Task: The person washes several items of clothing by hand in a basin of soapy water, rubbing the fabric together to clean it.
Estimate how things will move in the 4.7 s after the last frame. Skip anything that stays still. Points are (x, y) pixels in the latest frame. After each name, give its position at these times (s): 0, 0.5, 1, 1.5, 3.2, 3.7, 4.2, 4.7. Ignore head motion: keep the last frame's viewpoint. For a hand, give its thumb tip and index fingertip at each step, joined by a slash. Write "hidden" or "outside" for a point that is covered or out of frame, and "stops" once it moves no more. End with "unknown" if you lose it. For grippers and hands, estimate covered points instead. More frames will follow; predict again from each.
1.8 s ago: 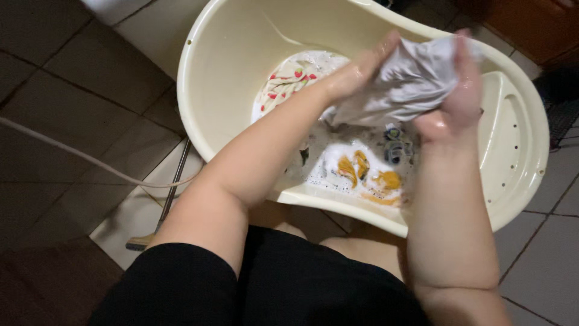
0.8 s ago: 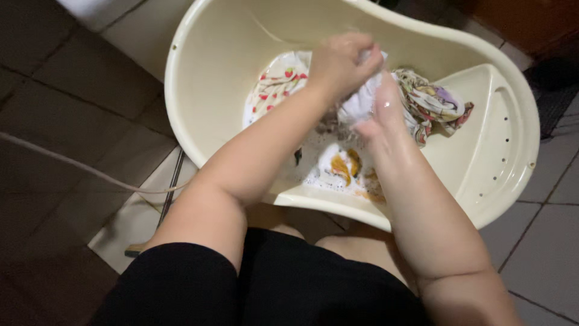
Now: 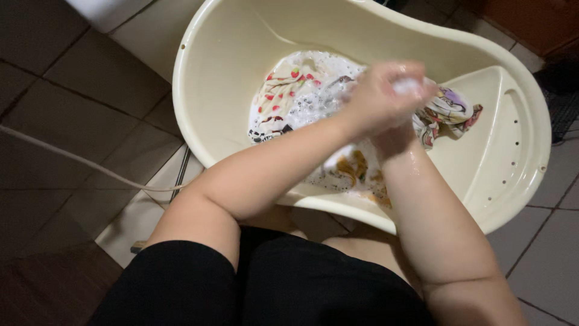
plain pale grey-white garment: (405, 88) (396, 77) (383, 73) (381, 65) (378, 111) (352, 89) (358, 99) (434, 63)
left hand: (429, 88)/(424, 92) (423, 102)/(419, 99) (374, 32)/(371, 36) (360, 32)/(367, 31) (395, 86)/(413, 47) (340, 103)/(344, 85) (337, 60)/(341, 55) outside
right hand: (400, 70)/(374, 58) (396, 58)/(377, 54) (406, 48)/(388, 47) (419, 56)/(437, 37) (406, 99)/(394, 68) (346, 105)/(355, 87) (399, 88)/(386, 84) (378, 86)/(381, 76)

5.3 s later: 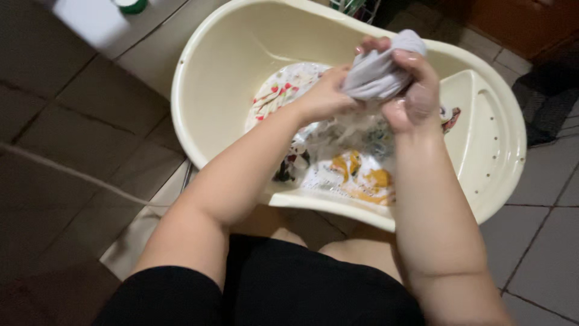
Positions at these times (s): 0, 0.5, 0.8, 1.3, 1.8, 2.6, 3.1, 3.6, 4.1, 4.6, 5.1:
plain pale grey-white garment: (380, 71) (358, 65) (365, 70) (368, 78) (415, 88) (434, 94) stops
white garment with red and green cartoon print: hidden hidden hidden hidden hidden (338, 86) (351, 88) (368, 91) (363, 124) (377, 106) (352, 65)
left hand: (362, 107)/(368, 70) (372, 91)/(347, 15) (385, 86)/(387, 31) (329, 39)/(351, 43) (314, 94)/(317, 75) (328, 34)/(334, 41) (318, 30)/(327, 40) unknown
right hand: (398, 56)/(387, 40) (338, 112)/(331, 86) (335, 103)/(335, 90) (348, 112)/(372, 92) (410, 123)/(411, 93) (365, 76)/(358, 72) (364, 98)/(362, 93) (397, 53)/(378, 54) (369, 78)/(357, 83) (387, 67)/(375, 72) (372, 62)/(381, 59)

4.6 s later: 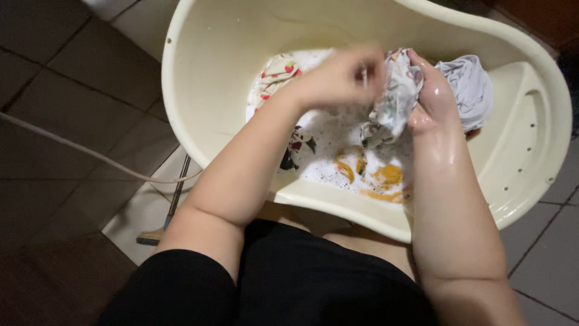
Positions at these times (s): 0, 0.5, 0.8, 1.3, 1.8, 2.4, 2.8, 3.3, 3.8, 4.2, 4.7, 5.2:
white garment with red and green cartoon print: (394, 95) (370, 45) (382, 44) (377, 66) (375, 70) (367, 61) (382, 69) (386, 63) (366, 49) (376, 55) (371, 63) (369, 64)
left hand: (371, 73)/(369, 62) (375, 49)/(376, 38) (371, 23)/(383, 39) (358, 40)/(361, 37) (336, 54)/(341, 40) (348, 21)/(354, 15) (336, 61)/(342, 57) (363, 63)/(368, 41) (342, 17)/(356, 22) (347, 40)/(344, 14) (355, 31)/(364, 14) (339, 41)/(348, 35)
right hand: (411, 49)/(397, 55) (394, 42)/(406, 39) (421, 36)/(404, 33) (411, 51)/(403, 43) (407, 49)/(421, 43) (395, 62)/(379, 59) (418, 51)/(406, 45) (420, 48)/(416, 40) (398, 67)/(403, 54) (409, 44)/(400, 33) (402, 62)/(397, 53) (396, 64)/(396, 46)

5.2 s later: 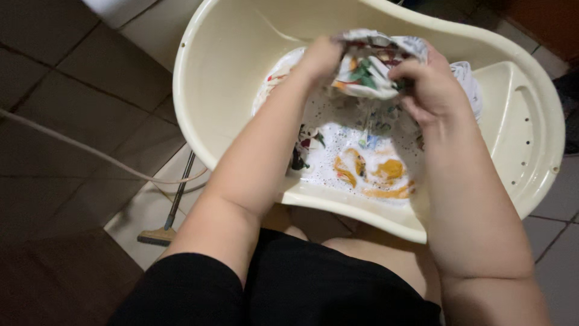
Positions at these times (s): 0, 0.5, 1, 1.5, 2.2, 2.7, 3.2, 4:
white garment with red and green cartoon print: (373, 67) (385, 53) (397, 60) (381, 55) (382, 140) (422, 106) (441, 84) (391, 61)
left hand: (344, 46)/(352, 40) (342, 55)/(350, 27) (321, 56)/(325, 47) (380, 20)/(399, 22) (340, 175)/(345, 169) (359, 186)/(356, 174) (371, 136)/(373, 116) (330, 56)/(329, 62)
right hand: (399, 66)/(399, 49) (421, 47)/(412, 42) (441, 34)/(427, 23) (380, 87)/(374, 93) unknown

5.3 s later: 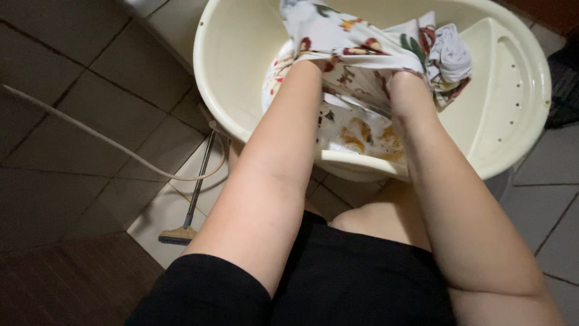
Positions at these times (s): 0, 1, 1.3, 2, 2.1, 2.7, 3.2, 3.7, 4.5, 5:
white garment with red and green cartoon print: (357, 50) (364, 60) (359, 91) (372, 90) (363, 86) (400, 106) (361, 67) (350, 92) (366, 66) (362, 81)
left hand: (336, 10)/(344, 5) (339, 42)/(339, 39) (342, 94)/(346, 98) (348, 109)/(339, 115) (355, 114)/(346, 113) (329, 110)/(313, 93) (342, 19)/(336, 14) (352, 66)/(348, 56) outside (380, 33)/(375, 36)
right hand: (405, 53)/(386, 44) (403, 62)/(384, 61) (370, 107)/(374, 107) (405, 117)/(391, 108) (402, 113)/(392, 101) (451, 111)/(455, 108) (412, 31)/(424, 20) (358, 61)/(362, 49) (400, 16)/(375, 19) (365, 38)/(352, 46)

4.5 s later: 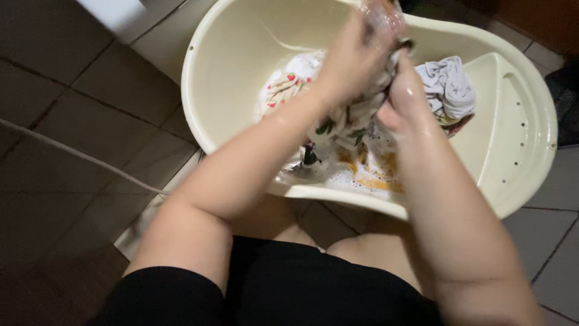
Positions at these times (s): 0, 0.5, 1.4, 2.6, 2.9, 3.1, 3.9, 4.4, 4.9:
white garment with red and green cartoon print: (366, 100) (361, 111) (330, 69) (377, 77) (382, 67) (379, 77) (388, 74) (380, 98) (376, 79)
left hand: (391, 35)/(387, 28) (381, 66)/(375, 66) (310, 2)/(327, 11) (390, 68)/(386, 67) (394, 71)/(387, 75) (377, 34)/(369, 30) (390, 41)/(390, 27) (396, 66)/(387, 68) (378, 29)/(371, 40)
right hand: (402, 49)/(377, 50) (365, 67)/(351, 74) (361, 93)/(354, 100) (384, 51)/(371, 63) (390, 44)/(378, 53) (386, 41)/(374, 39) (404, 34)/(386, 40) (391, 46)/(378, 54) (391, 43)/(370, 49)

